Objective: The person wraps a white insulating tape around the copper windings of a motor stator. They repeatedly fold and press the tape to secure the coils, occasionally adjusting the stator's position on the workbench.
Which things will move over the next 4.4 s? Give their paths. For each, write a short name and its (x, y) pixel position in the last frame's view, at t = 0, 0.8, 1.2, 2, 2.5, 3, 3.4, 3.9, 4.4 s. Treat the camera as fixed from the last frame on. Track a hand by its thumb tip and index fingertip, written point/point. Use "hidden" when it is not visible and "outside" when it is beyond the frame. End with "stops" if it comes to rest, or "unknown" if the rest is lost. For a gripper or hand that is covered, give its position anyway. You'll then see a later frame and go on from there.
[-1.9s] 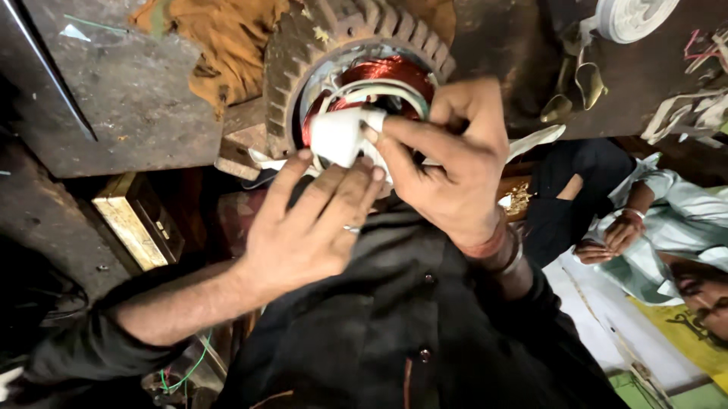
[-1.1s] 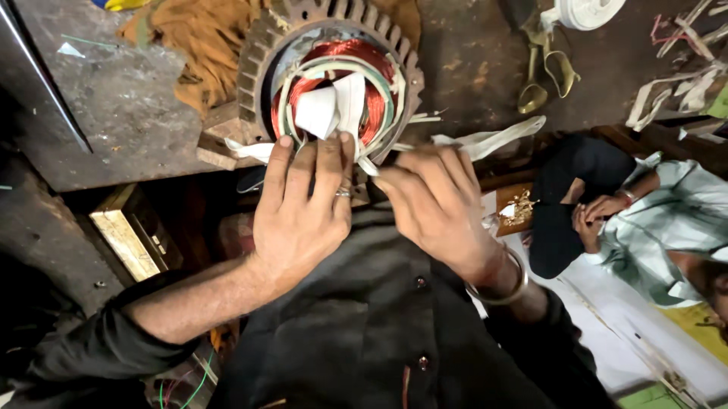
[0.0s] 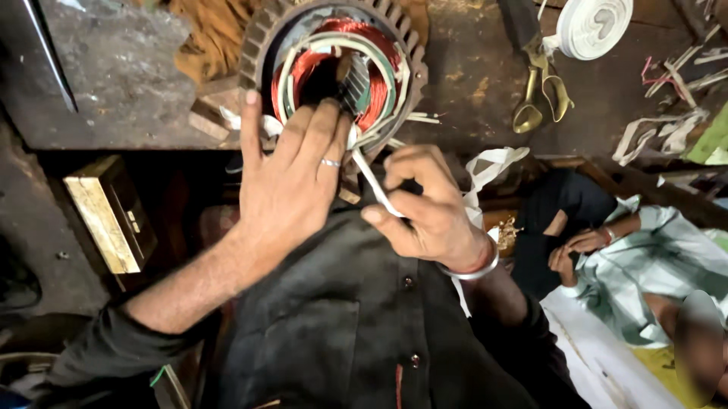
finned motor stator with copper windings: (332, 70) (331, 67) (332, 66) (328, 63) (327, 68) (337, 105) (337, 91) (328, 89) (336, 100)
strip of white insulating tape: (387, 202) (423, 188) (440, 162) (422, 190) (381, 194) (357, 242) (403, 197) (395, 174) (366, 246)
left hand: (337, 163)/(339, 114) (355, 138)/(341, 118) (384, 163)/(366, 131) (378, 179)/(372, 149) (361, 177)/(360, 156) (315, 188)/(322, 146) (341, 169)/(328, 131) (313, 175)/(328, 127) (316, 189)/(305, 175)
right hand: (371, 207)/(390, 204) (448, 175)/(442, 199) (476, 118)/(476, 161) (498, 165)/(485, 203) (436, 217)/(436, 232) (364, 271)/(364, 276) (439, 138)/(407, 157) (456, 93)/(429, 137) (373, 271)/(381, 267)

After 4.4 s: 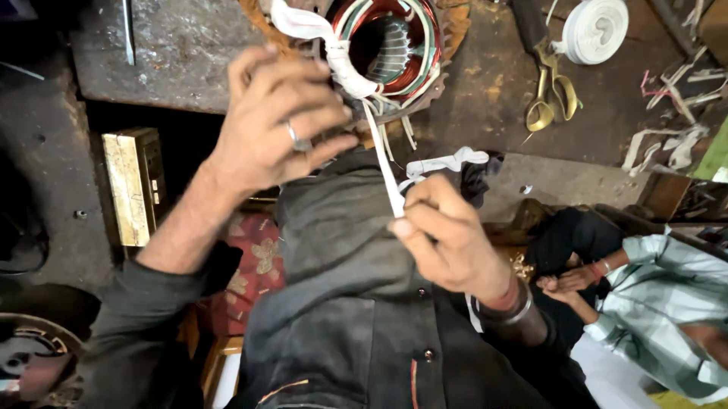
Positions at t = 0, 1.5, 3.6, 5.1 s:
strip of white insulating tape: (394, 199) (358, 148) (507, 188) (365, 200)
left hand: (349, 142)/(344, 114) (342, 152)/(357, 145) (396, 221)/(381, 187) (393, 183)/(376, 182)
right hand: (401, 223)/(407, 223) (367, 151)/(366, 135) outside (401, 282)/(370, 260)

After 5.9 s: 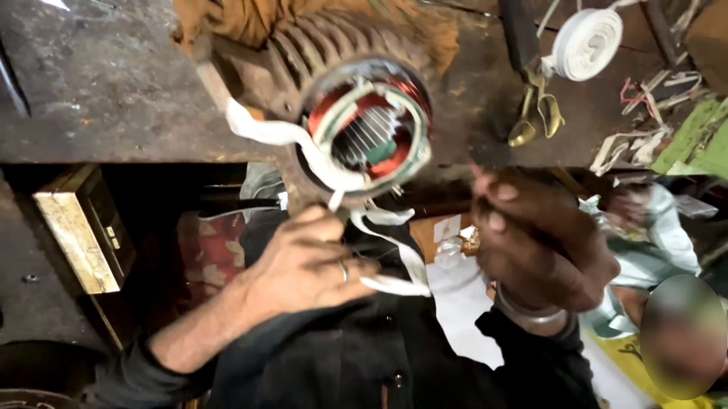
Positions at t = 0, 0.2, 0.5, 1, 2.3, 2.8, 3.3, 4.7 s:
finned motor stator with copper windings: (347, 102) (335, 87) (330, 85) (334, 99) (355, 101) stops
strip of white insulating tape: (392, 256) (400, 270) (423, 265) (375, 308) (328, 168) (334, 168) (420, 180) (401, 142)
left hand: (377, 287)/(373, 267) (379, 310)/(371, 268) (397, 309)/(390, 255) (361, 300)/(351, 278) (376, 201)/(366, 201) (355, 217)/(339, 216) (284, 173)/(312, 161) (400, 212)/(386, 195)
right hand: (477, 212)/(491, 213) (457, 212)/(468, 206) (444, 166)/(435, 158) (393, 187)/(364, 163) (359, 127)/(324, 116) (364, 220)/(370, 213) (677, 247)/(682, 247) (361, 208)/(379, 188)

